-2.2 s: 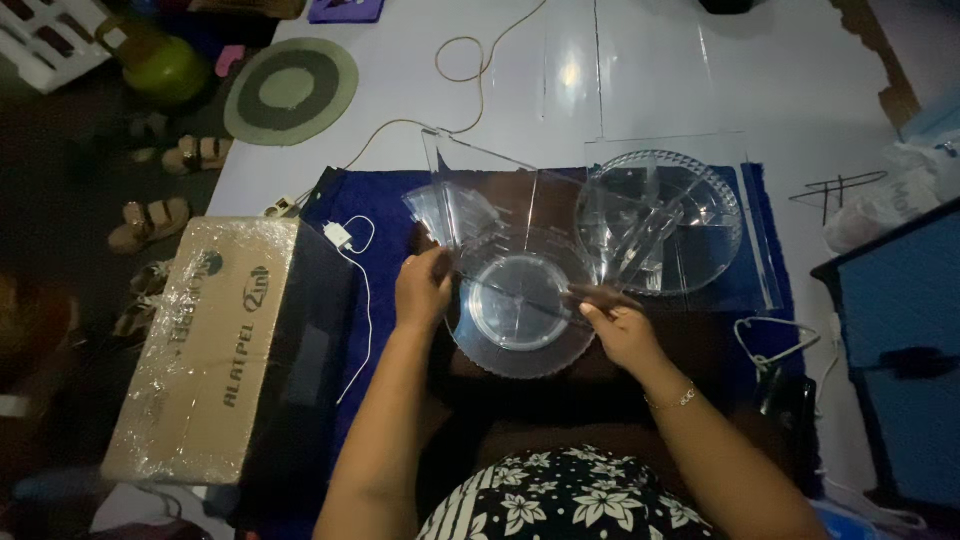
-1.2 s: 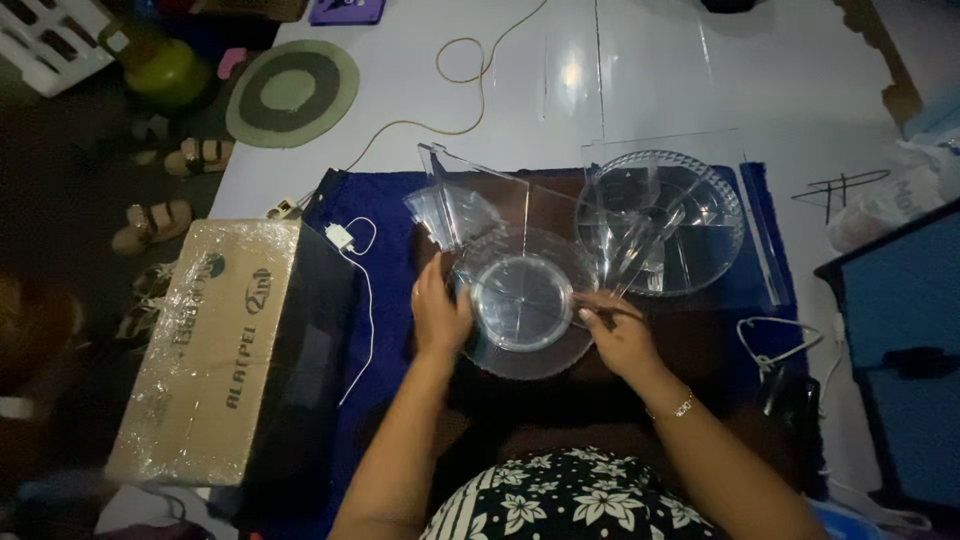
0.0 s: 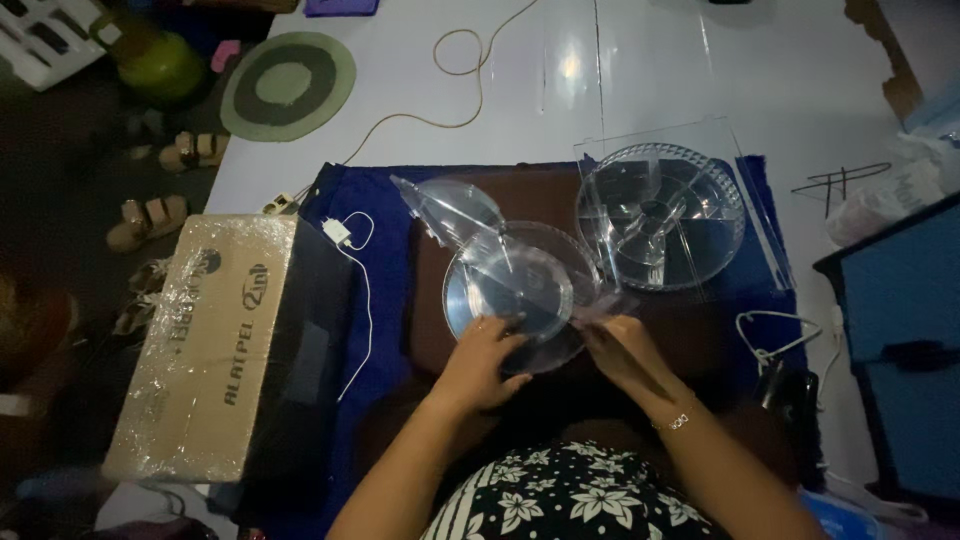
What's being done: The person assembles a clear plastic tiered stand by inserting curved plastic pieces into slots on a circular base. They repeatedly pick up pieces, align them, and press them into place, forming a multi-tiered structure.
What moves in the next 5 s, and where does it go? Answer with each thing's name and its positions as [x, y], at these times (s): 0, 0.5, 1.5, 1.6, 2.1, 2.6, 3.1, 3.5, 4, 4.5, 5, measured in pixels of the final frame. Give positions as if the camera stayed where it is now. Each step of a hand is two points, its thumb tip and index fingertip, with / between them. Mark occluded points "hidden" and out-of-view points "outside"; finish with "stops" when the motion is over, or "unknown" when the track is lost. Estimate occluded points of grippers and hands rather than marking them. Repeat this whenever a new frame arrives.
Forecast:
clear plastic slotted panel: [507, 274] [506, 281] [510, 267] [507, 274] [510, 267] [515, 259] [518, 255] [517, 255] [517, 256] [513, 261] [504, 278]
left hand: [527, 380]/[530, 336] [550, 376]/[562, 326] [547, 379]/[559, 328] [547, 378]/[558, 327] [548, 378]/[559, 325] [546, 378]/[554, 332] [548, 376]/[560, 327] [538, 380]/[558, 329] [548, 373]/[568, 325] [551, 369]/[563, 330] [524, 356]/[503, 309]
right hand: [581, 322]/[573, 315] [582, 316]/[592, 326] [583, 319]/[591, 326] [587, 322]/[586, 324] [586, 321]/[594, 332] [587, 323]/[592, 330] [586, 325]/[579, 316] [588, 322]/[579, 314] [583, 325]/[577, 314] [585, 335]/[579, 324] [583, 328]/[574, 325]

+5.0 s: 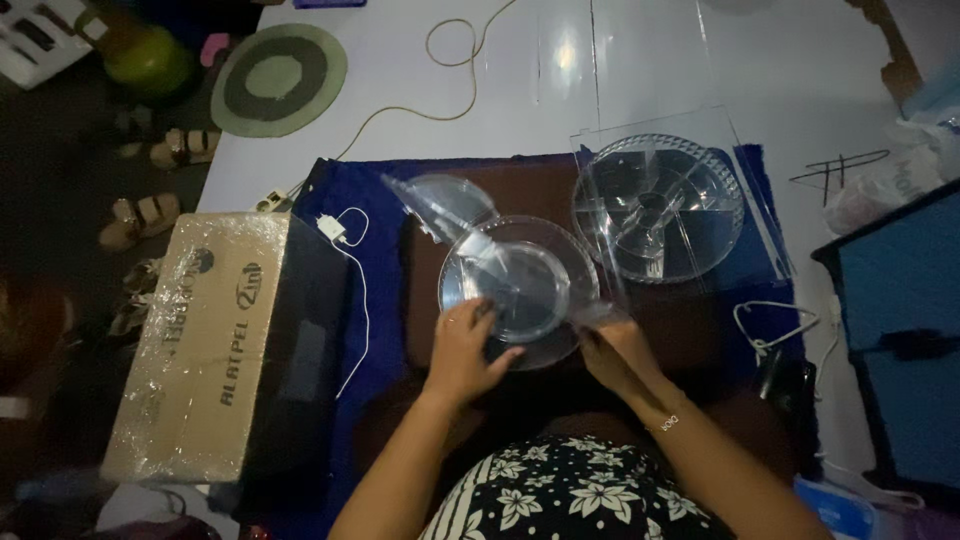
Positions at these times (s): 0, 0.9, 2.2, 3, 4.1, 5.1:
clear plastic slotted panel: [499, 273] [471, 282] [474, 256] [524, 250] stops
clear plastic slotted panel: [677, 199] [677, 199] [671, 205] [731, 111] [586, 108] [522, 210]
left hand: [521, 350]/[498, 304] [535, 395]/[487, 295] [497, 340]/[467, 281] [515, 352]/[499, 276] [515, 357]/[505, 281] [514, 353]/[506, 287]
right hand: [579, 322]/[570, 319] [554, 372]/[551, 342] [737, 267]/[734, 251] [746, 170]/[754, 156] [632, 200]/[647, 194] [576, 273]/[570, 272]

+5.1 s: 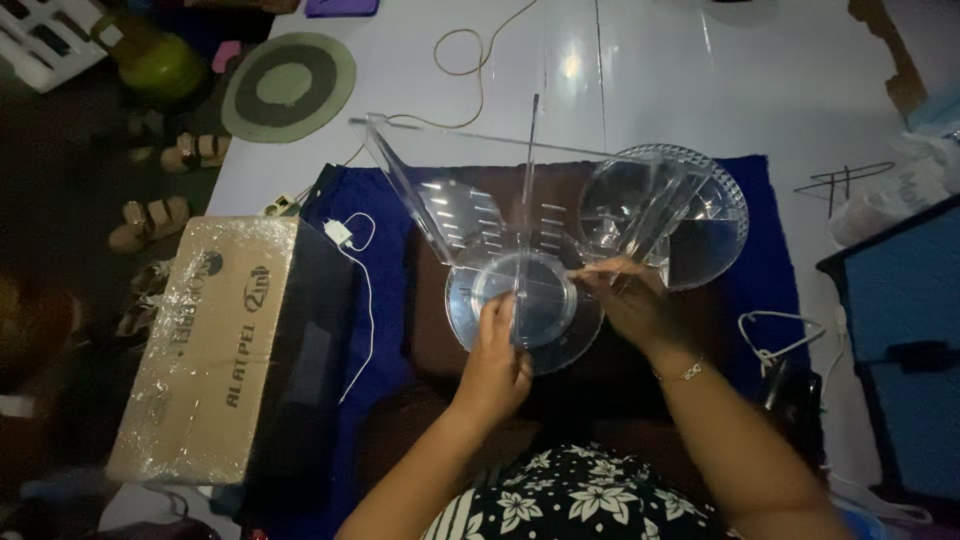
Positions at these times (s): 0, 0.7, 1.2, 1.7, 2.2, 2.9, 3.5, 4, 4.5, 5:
clear plastic slotted panel: [530, 214] [526, 248] [531, 246] [530, 246] [528, 244] [532, 245] [529, 249] [529, 250] [533, 245] [532, 242]
left hand: [519, 357]/[512, 290] [522, 358]/[511, 288] [446, 292]/[435, 254] [454, 294]/[448, 269] [455, 295]/[449, 279] [455, 288]/[448, 276] [454, 288]/[448, 279] [453, 288]/[444, 270] [499, 346]/[474, 296] [488, 326]/[485, 313]
right hand: [582, 278]/[577, 277] [577, 291]/[574, 288] [581, 289]/[577, 290] [587, 295]/[583, 286] [590, 289]/[591, 278] [591, 287]/[602, 264] [589, 293]/[599, 285] [582, 296]/[594, 292] [580, 334]/[584, 324] [586, 335]/[585, 320]

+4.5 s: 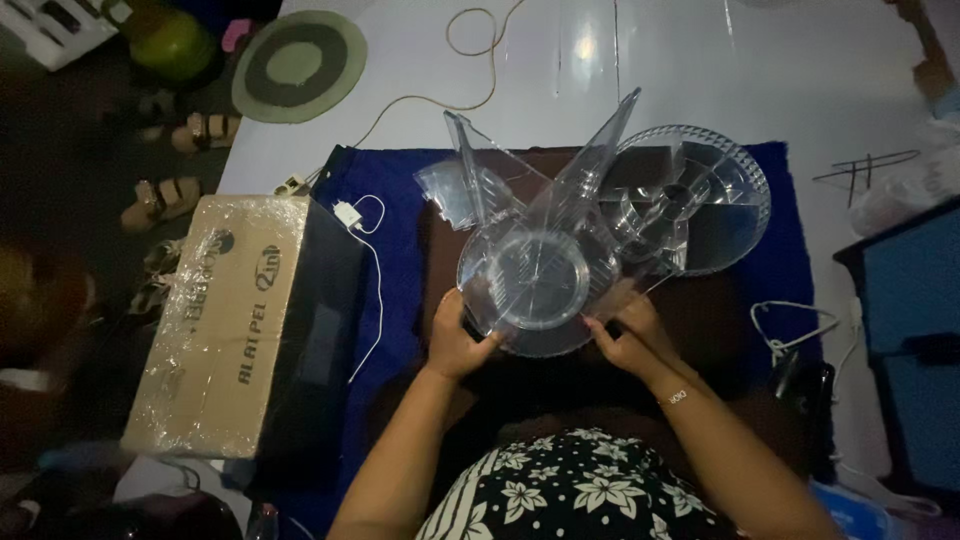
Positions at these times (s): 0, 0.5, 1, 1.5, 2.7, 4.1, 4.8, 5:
left hand: [508, 334]/[484, 283] [496, 314]/[494, 301] [498, 312]/[488, 288] [499, 318]/[493, 293] [479, 331]/[477, 308] [555, 370]/[521, 317] [524, 344]/[479, 289] [515, 334]/[491, 293]
right hand: [590, 324]/[595, 314] [596, 325]/[596, 310] [591, 322]/[598, 318] [587, 332]/[595, 316] [582, 349]/[587, 327] [595, 314]/[599, 303] [598, 324]/[627, 296] [611, 315]/[621, 303]

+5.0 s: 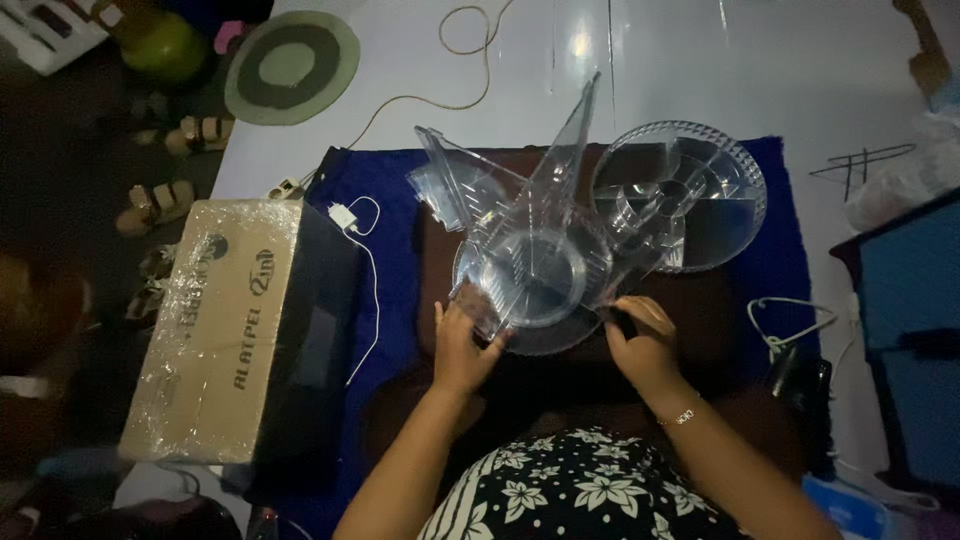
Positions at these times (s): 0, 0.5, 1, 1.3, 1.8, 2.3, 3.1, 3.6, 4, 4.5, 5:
left hand: [514, 335]/[489, 294] [508, 336]/[477, 287] [483, 324]/[433, 287] [499, 339]/[478, 303] [487, 326]/[491, 315] [483, 327]/[427, 290] [512, 347]/[507, 324] [502, 336]/[497, 316] [511, 360]/[509, 344] [526, 360]/[527, 348] [506, 358]/[482, 320]
right hand: [609, 315]/[619, 302] [605, 324]/[614, 313] [583, 339]/[593, 331] [599, 321]/[622, 300] [593, 321]/[601, 321] [564, 351]/[572, 341] [604, 302]/[611, 285] [605, 313]/[613, 301] [538, 368]/[554, 345] [548, 349]/[562, 344] [614, 313]/[640, 285]

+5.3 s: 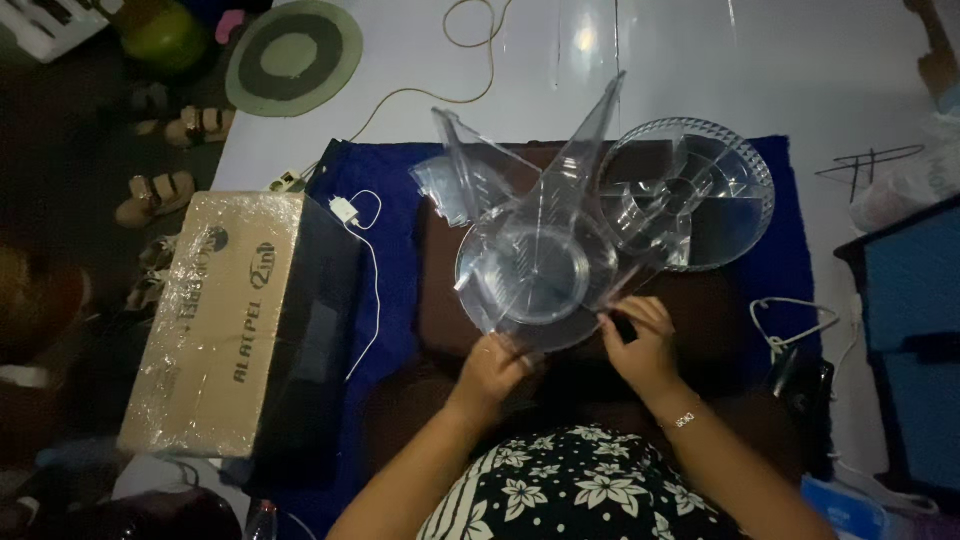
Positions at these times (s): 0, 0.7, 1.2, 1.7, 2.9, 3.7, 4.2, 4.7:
clear plastic slotted panel: [546, 225] [525, 221] [539, 225] [550, 228] [543, 226] [544, 228] [536, 222] [537, 227]
left hand: [539, 365]/[535, 354] [534, 367]/[539, 347] [500, 358]/[488, 342] [557, 370]/[570, 354] [485, 356]/[482, 328] [538, 371]/[543, 344] [536, 358]/[530, 333] [491, 348]/[488, 326]
right hand: [601, 318]/[614, 306] [575, 338]/[578, 327] [603, 320]/[636, 300] [611, 313]/[618, 302] [610, 308]/[637, 285] [596, 319]/[601, 314] [630, 289]/[625, 275] [619, 255]/[624, 230]

